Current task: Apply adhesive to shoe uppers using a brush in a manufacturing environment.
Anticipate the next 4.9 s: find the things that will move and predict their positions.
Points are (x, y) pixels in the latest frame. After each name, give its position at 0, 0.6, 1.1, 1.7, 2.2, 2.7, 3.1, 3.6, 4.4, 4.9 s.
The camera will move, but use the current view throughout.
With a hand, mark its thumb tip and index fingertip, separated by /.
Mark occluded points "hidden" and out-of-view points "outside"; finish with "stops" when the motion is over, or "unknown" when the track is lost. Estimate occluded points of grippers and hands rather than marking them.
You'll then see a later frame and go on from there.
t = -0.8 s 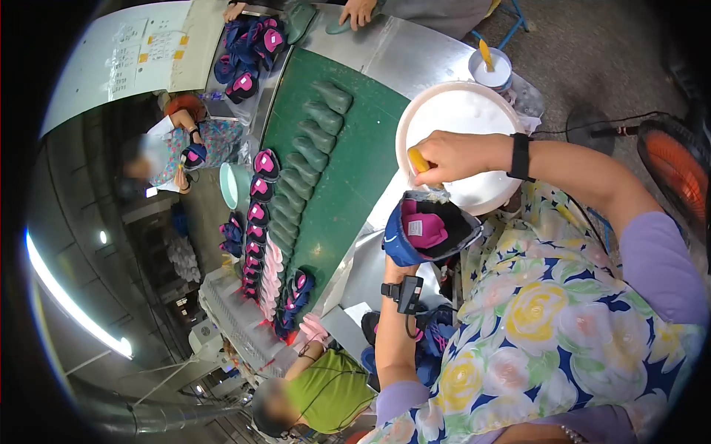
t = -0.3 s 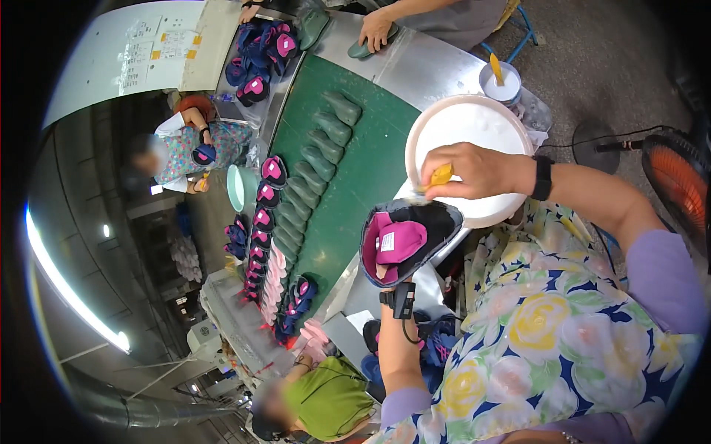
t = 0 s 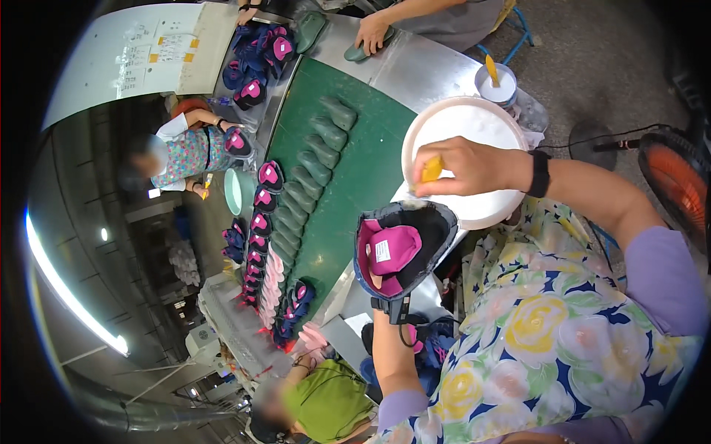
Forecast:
yellow-handled glue brush: (427, 178) (422, 205) (362, 215) (396, 165) (380, 189) (395, 207) (394, 228) (399, 221) (398, 215) (432, 135)
navy shoe upper with pink lining: (402, 246) (377, 236) (437, 251) (395, 228) (383, 232) (368, 228) (369, 223) (375, 210) (364, 207) (313, 279)
left hand: (385, 250)/(368, 230) (353, 242)/(334, 229) (399, 221)/(397, 208) (374, 227)/(366, 213) (364, 231)/(354, 217) (359, 258)/(334, 252) (354, 235)/(350, 231) (368, 221)/(356, 220) (378, 235)/(362, 221) (319, 292)/(314, 289)
right hand: (425, 195)/(428, 180) (412, 210)/(429, 201) (372, 229)/(361, 225) (392, 192)/(378, 187) (379, 200)/(369, 190) (393, 229)/(400, 216) (393, 248)/(395, 233) (399, 237)/(395, 225) (395, 222)/(392, 216) (422, 130)/(424, 127)

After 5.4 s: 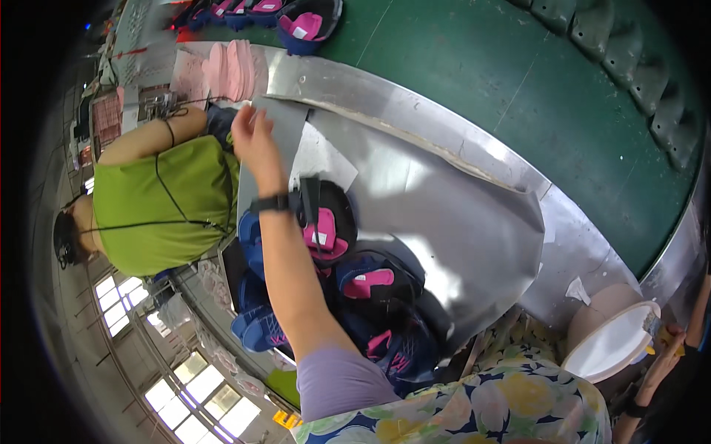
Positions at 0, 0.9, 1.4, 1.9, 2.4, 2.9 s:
yellow-handled glue brush: (660, 336) (609, 353) (629, 366) (629, 379) (627, 392) (622, 395)
navy shoe upper with pink lining: (327, 222) (484, 237) (569, 304) (618, 344) (597, 320) (561, 314)
left hand: (269, 112)/(260, 106) (447, 261)/(487, 251) (583, 311)/(603, 263) (621, 367)/(647, 330) (614, 331)/(622, 303) (574, 321)/(578, 300)
right hand: (681, 335)/(671, 329) (604, 356)/(610, 350) (624, 370)/(627, 365) (632, 384)/(630, 373) (625, 398)/(627, 389) (615, 403)/(621, 394)

